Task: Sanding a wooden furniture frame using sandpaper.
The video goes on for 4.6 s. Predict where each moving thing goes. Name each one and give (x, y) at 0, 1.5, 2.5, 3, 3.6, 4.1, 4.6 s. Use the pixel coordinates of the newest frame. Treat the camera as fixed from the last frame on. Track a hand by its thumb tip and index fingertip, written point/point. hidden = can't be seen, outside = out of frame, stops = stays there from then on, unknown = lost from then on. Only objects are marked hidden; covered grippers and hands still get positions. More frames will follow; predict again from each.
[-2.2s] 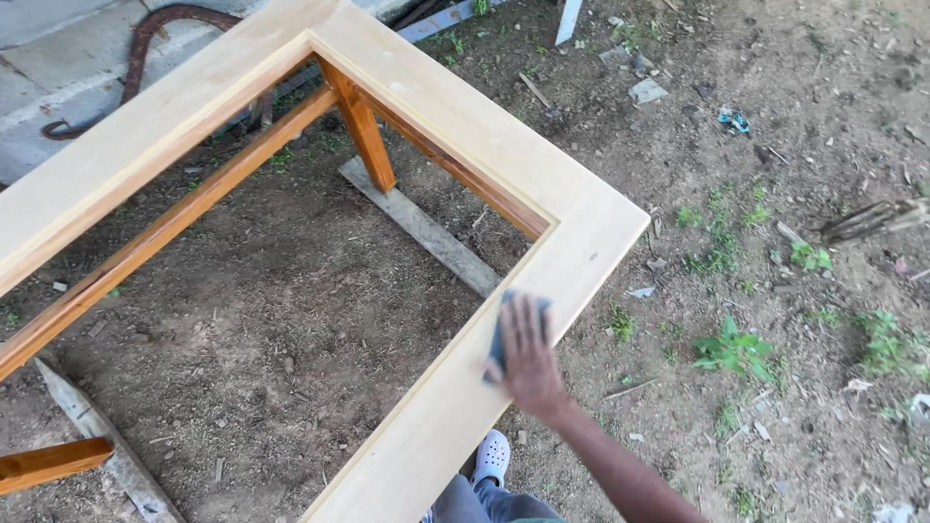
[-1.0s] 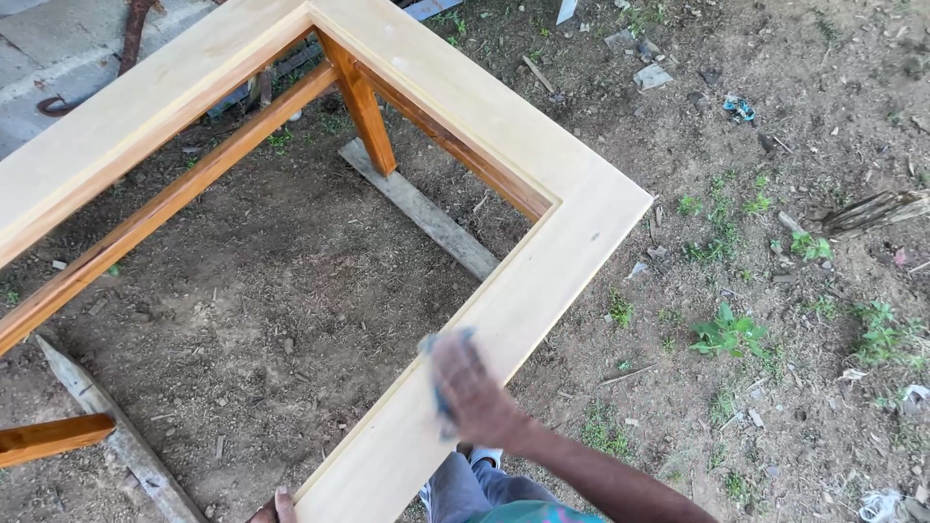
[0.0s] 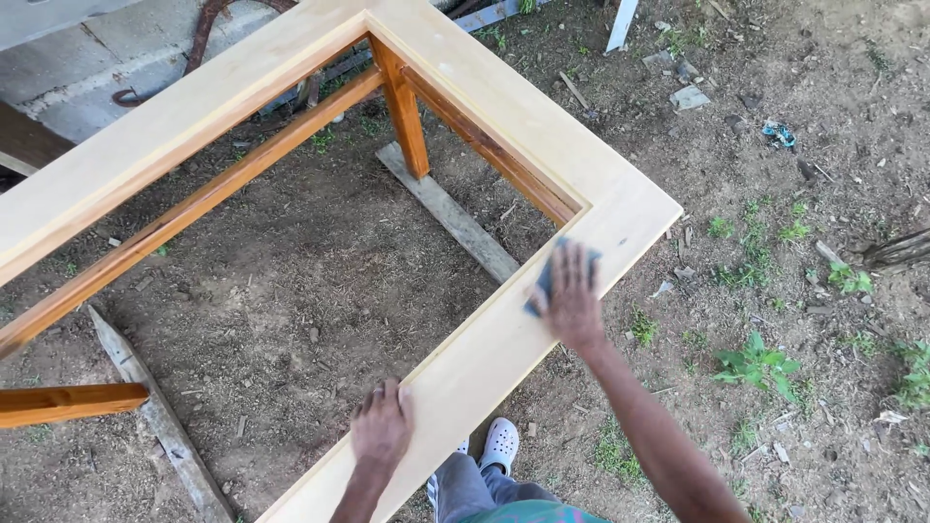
dark gray sanding block: (562, 279) (559, 255) (524, 291) (461, 366) (620, 240) (551, 333) (627, 232)
left hand: (404, 392)/(392, 385) (485, 376)/(469, 332) (407, 477)/(380, 438) (408, 464)/(378, 429) (484, 409)/(470, 354) (510, 361)/(502, 311) (512, 361)/(504, 310)
right hand: (526, 291)/(556, 247) (539, 265)/(541, 230) (498, 293)/(498, 280) (441, 423)/(434, 375) (585, 244)/(607, 207) (522, 337)/(561, 300) (610, 225)/(660, 212)

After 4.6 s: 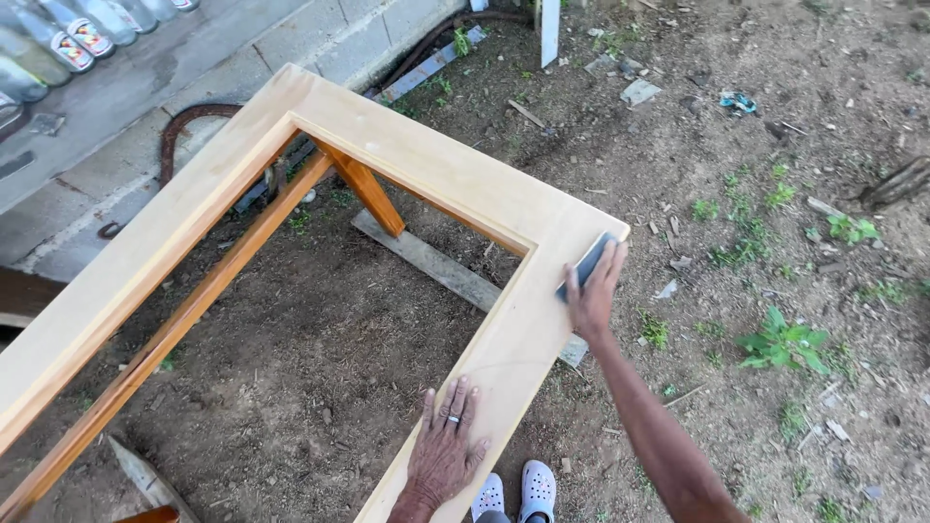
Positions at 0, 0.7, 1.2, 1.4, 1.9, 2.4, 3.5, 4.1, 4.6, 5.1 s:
dark gray sanding block: (587, 267) (601, 249) (493, 403) (550, 310) (555, 280) (561, 303) (462, 410) outside outside outside
left hand: (489, 438)/(469, 387) (483, 431)/(470, 386) (473, 422)/(442, 380) (468, 416)/(442, 378) (460, 412)/(436, 377) (463, 413)/(430, 377) (476, 396)/(431, 373) outside outside outside
right hand: (569, 265)/(616, 240) (570, 247)/(604, 213) (476, 445)/(476, 386) (519, 336)/(530, 285) (519, 300)/(538, 252) (545, 312)/(533, 281) (487, 343)/(486, 301) (489, 318)/(491, 279) (486, 328)/(499, 287) (439, 390)/(439, 346)

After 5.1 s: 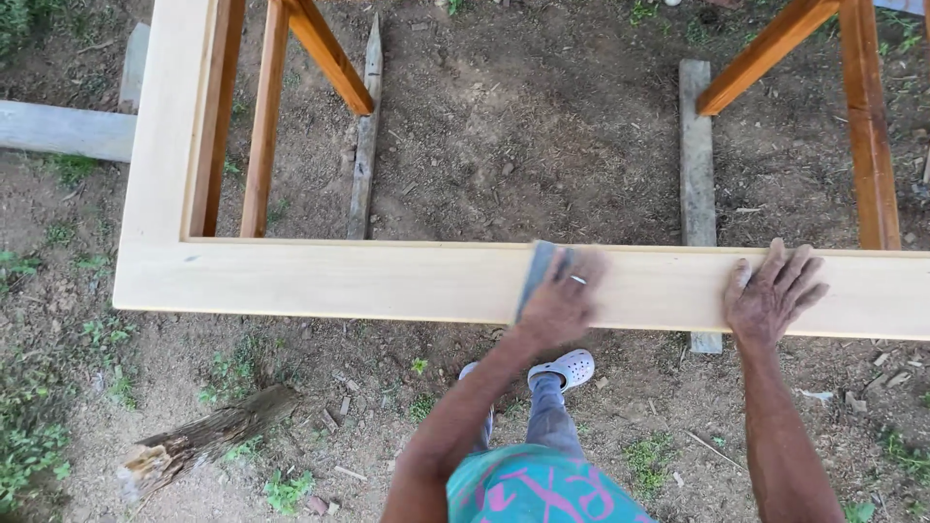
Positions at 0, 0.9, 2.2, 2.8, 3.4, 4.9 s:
dark gray sanding block: (546, 283) (590, 306) (575, 305) (768, 303) outside outside
left hand: (597, 303)/(601, 259) (607, 302)/(591, 254) (599, 302)/(573, 253) (670, 258)/(650, 221) (617, 266)/(590, 259) unknown
right hand: (740, 263)/(784, 238) (755, 268)/(798, 247) (714, 308)/(753, 269) (726, 292)/(780, 266) outside outside

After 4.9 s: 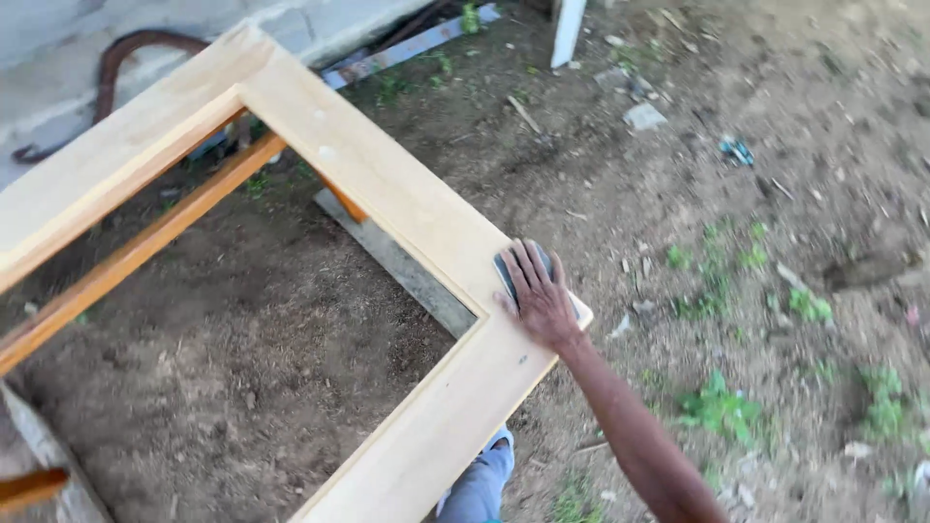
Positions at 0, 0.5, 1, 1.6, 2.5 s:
dark gray sanding block: (526, 275) (552, 291) (550, 274) (507, 245) (562, 301)
right hand: (494, 299)/(504, 252) (535, 334)/(526, 285) (536, 297)/(535, 252) (527, 286)/(489, 259) (603, 336)/(543, 330)

